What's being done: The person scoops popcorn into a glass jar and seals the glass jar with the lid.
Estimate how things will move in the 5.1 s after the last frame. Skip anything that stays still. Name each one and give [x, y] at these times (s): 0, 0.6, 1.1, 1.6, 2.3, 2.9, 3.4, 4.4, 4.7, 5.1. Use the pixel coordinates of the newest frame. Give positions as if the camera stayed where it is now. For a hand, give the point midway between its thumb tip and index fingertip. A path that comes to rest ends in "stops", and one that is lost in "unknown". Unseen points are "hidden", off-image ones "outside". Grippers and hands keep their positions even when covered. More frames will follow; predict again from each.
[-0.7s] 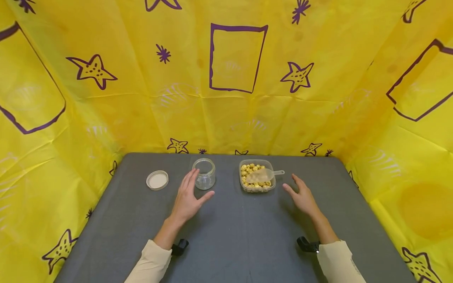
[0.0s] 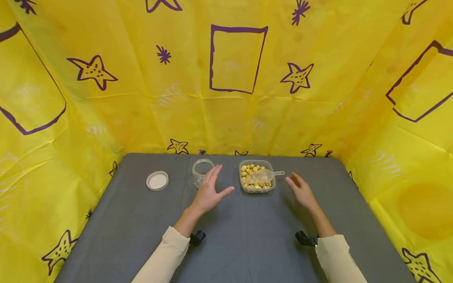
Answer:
translucent plastic scoop: [263, 175] [263, 175] [263, 175] [263, 175] [264, 175] [269, 172] [273, 166] [269, 167] [265, 169] [265, 172]
left hand: [225, 177] [237, 175] [238, 175] [241, 175] stops
right hand: [289, 176] [287, 171] [283, 170] [277, 173] [277, 171] [282, 164] [286, 157] [274, 159] [276, 162] [278, 166]

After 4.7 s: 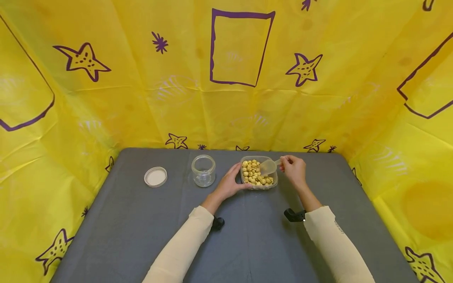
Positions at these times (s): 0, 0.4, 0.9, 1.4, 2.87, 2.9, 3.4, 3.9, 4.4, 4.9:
right hand: [279, 159] [281, 163] [279, 167] [276, 168] [276, 168] [276, 168] [276, 169] [276, 169] [283, 168] [285, 165]

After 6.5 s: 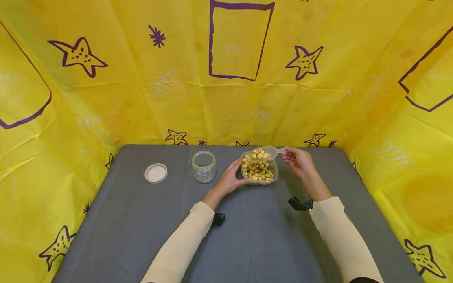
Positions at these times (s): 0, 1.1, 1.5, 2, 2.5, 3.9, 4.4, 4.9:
translucent plastic scoop: [267, 153] [243, 147] [239, 146] [232, 144] [225, 150] [218, 149] stops
left hand: [245, 170] [243, 170] [236, 169] [213, 162] [198, 159] stops
right hand: [284, 147] [261, 140] [257, 138] [251, 137] [241, 141] [231, 140] stops

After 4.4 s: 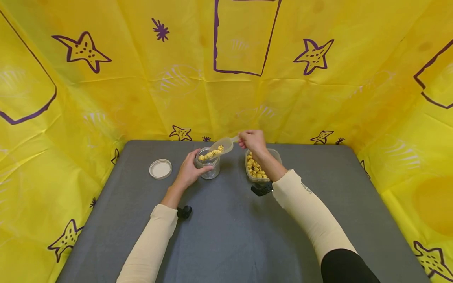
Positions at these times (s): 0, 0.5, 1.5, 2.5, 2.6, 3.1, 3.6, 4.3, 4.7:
translucent plastic scoop: [222, 146] [223, 146] [233, 142] [254, 139] [257, 139] [272, 141] [281, 151] [281, 154] [276, 155]
left hand: [203, 158] [203, 157] [203, 156] [213, 147] [215, 145] [230, 146] [242, 157] [248, 167] [248, 168]
right hand: [235, 135] [236, 134] [248, 129] [273, 128] [276, 128] [292, 132] [298, 143] [292, 146] [285, 148]

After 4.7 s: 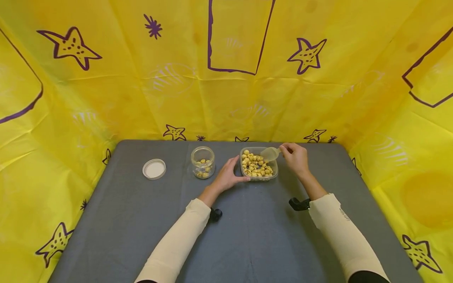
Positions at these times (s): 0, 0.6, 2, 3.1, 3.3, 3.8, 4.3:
translucent plastic scoop: [270, 154] [264, 154] [263, 159] stops
right hand: [279, 147] [277, 149] [275, 155] stops

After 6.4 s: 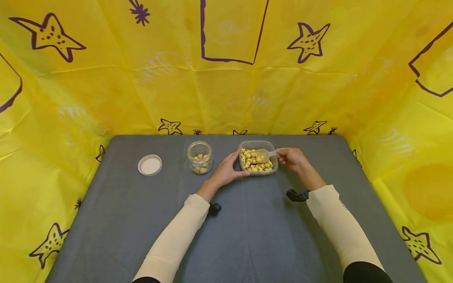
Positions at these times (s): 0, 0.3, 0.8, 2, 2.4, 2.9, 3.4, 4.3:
translucent plastic scoop: [263, 155] [262, 155] [264, 152] [268, 149] [267, 146] [264, 140] [253, 136] [222, 142]
right hand: [274, 151] [274, 152] [281, 150] [287, 147] [286, 144] [284, 137] [274, 131] [240, 135]

